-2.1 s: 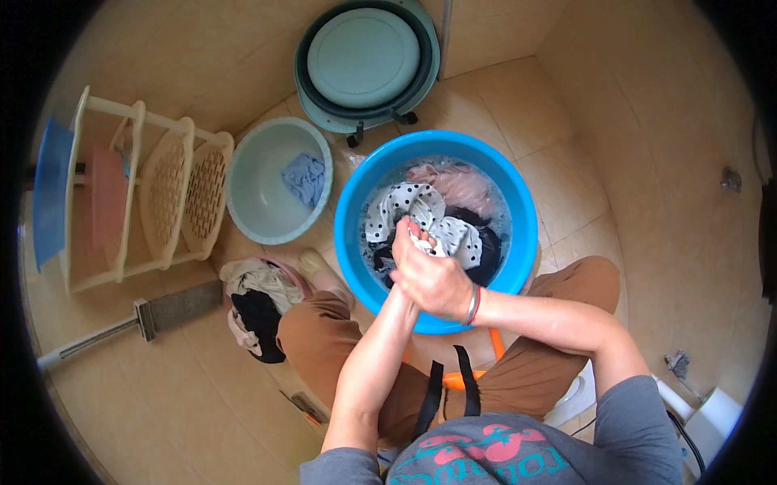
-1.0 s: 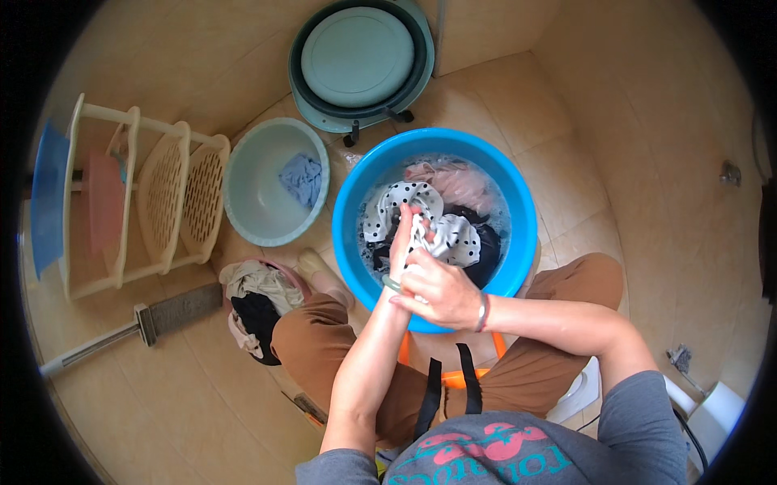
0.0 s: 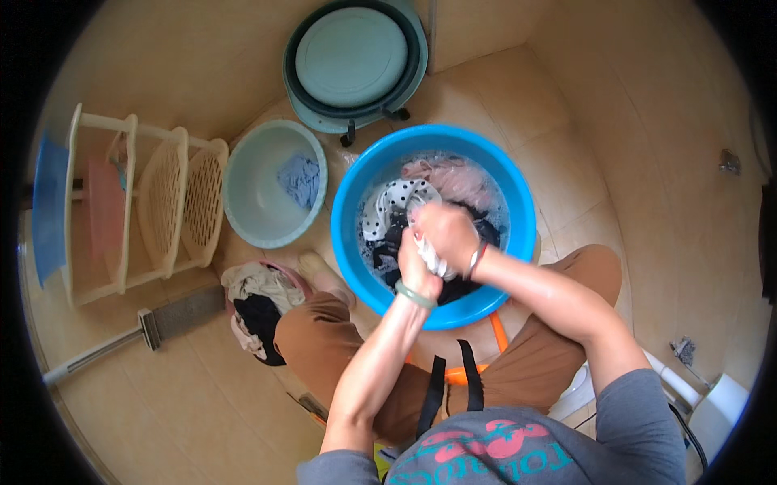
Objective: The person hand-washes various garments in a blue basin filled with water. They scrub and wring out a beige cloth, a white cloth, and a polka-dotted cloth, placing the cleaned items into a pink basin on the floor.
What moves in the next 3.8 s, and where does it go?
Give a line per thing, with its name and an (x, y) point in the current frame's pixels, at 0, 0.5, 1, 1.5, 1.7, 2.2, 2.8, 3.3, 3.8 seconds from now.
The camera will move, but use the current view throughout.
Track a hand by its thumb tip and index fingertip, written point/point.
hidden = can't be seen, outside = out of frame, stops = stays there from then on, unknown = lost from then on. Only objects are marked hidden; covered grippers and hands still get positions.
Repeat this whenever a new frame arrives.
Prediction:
white cloth with black polka dots: (413, 218) (426, 210) (419, 227) (411, 229) (417, 218) (420, 223) (424, 223) (427, 223) (410, 214)
left hand: (413, 221)/(425, 222) (417, 218)/(410, 208) (394, 215)/(413, 205) (346, 216)/(376, 201) (354, 210)/(372, 197) (389, 204)/(415, 222) (421, 215)/(435, 211) (419, 214)/(436, 206) (403, 213)/(423, 220)
right hand: (423, 222)/(425, 218) (473, 145)/(464, 146) (428, 250)/(406, 208) (437, 207)/(437, 186) (444, 190)/(439, 170) (395, 285)/(397, 275) (423, 195)/(430, 201) (439, 176)/(438, 182) (412, 224)/(424, 230)

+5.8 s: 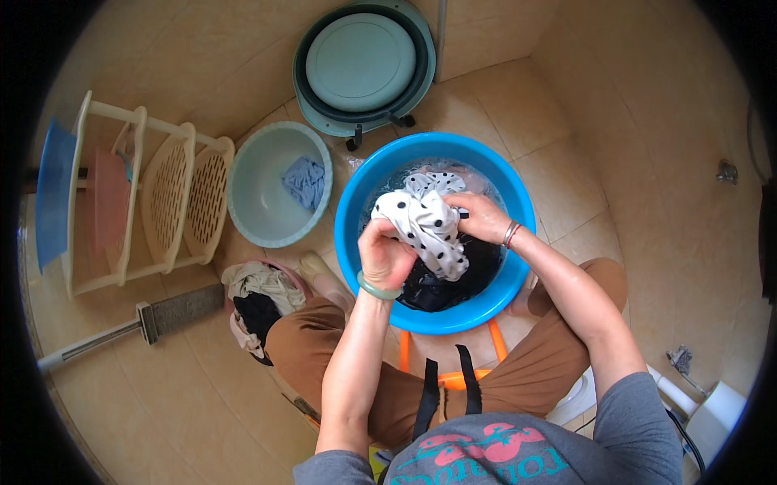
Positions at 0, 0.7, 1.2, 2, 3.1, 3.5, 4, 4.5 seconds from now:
white cloth with black polka dots: (425, 223) (425, 223) (426, 207) (420, 214) (427, 218) (428, 216) (426, 211) (425, 206)
left hand: (393, 223)/(406, 195) (404, 206)/(423, 202) (410, 226)/(423, 229) (420, 229)/(432, 226) (416, 234)/(398, 215) (411, 218)/(401, 197) (398, 208)/(406, 210) (409, 225)/(416, 226)
right hand: (450, 222)/(439, 206) (432, 251)/(426, 208) (417, 242)/(421, 243) (422, 222)/(428, 225) (458, 178)/(466, 203) (454, 231)/(457, 211) (399, 288)/(404, 282) (404, 250)/(408, 247)

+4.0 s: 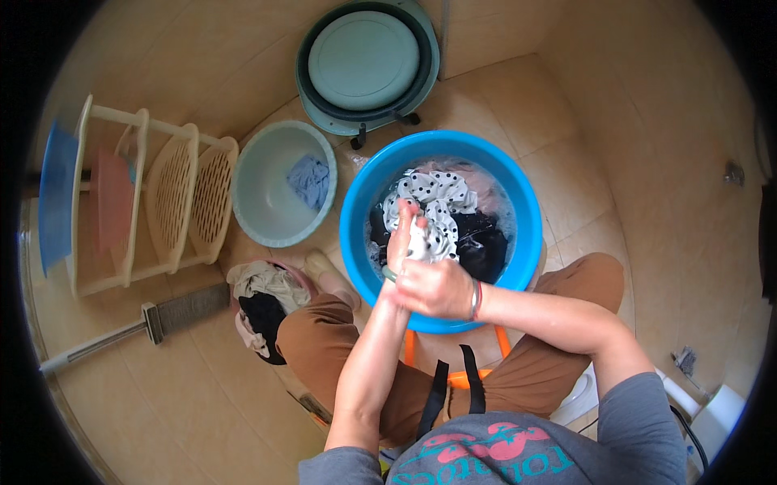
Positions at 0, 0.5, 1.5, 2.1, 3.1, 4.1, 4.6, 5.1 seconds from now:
left hand: (403, 208)/(411, 210) (414, 224)/(421, 226) (414, 225)/(424, 236) (411, 221)/(407, 218) (401, 207)/(421, 223) (418, 222)/(431, 221) (387, 215)/(404, 213) (397, 228)/(409, 228)
right hand: (404, 289)/(409, 283) (409, 251)/(413, 248) (434, 213)/(444, 216) (428, 246)/(417, 209) (412, 256)/(412, 252) (429, 205)/(431, 209) (402, 272)/(403, 261) (400, 269)/(402, 264)

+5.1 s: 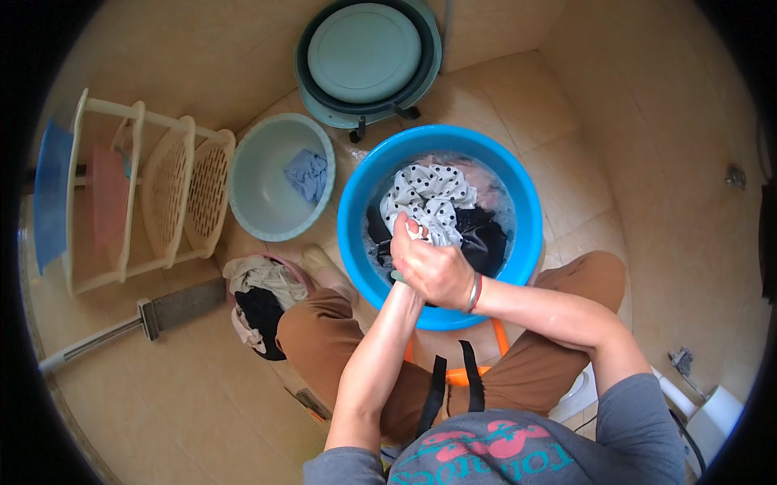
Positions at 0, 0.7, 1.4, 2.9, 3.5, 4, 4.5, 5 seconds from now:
white cloth with black polka dots: (427, 200) (435, 211) (427, 214) (447, 203) (442, 202) (443, 206) (443, 207) (422, 225)
left hand: (401, 221)/(413, 221) (447, 228)/(437, 212) (407, 209)/(408, 205) (428, 214)/(426, 206) (383, 215)/(392, 202) (410, 224)/(405, 216) (383, 224)/(400, 204) (381, 203)/(411, 201)
right hand: (405, 263)/(406, 257) (458, 196)/(446, 187) (439, 198)/(441, 204) (491, 154)/(482, 158) (533, 148)/(533, 141) (534, 134)/(526, 136) (525, 145)/(510, 140) (430, 211)/(427, 201)

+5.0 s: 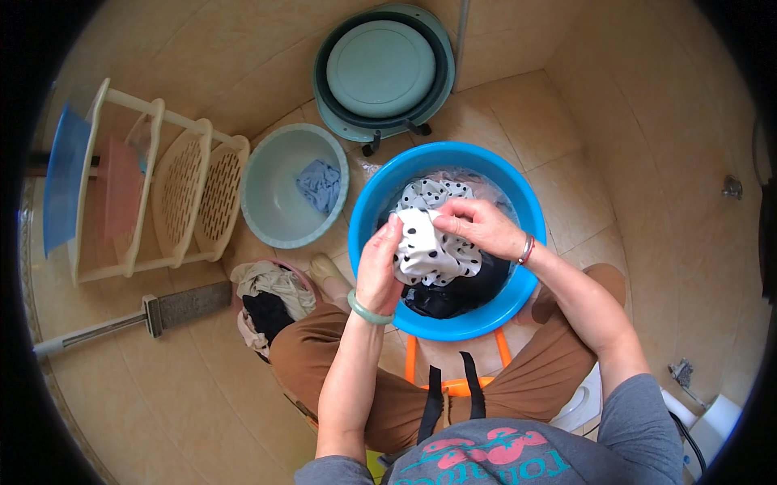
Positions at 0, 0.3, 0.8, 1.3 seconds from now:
white cloth with black polka dots: (430, 238) (436, 214) (433, 223) (432, 234)
left hand: (392, 216)/(419, 214) (401, 219)/(423, 238) (417, 233)/(431, 228) (402, 232)/(422, 234)
right hand: (438, 224)/(435, 215) (408, 273)/(413, 265) (420, 219)/(432, 224) (425, 214)/(431, 221)

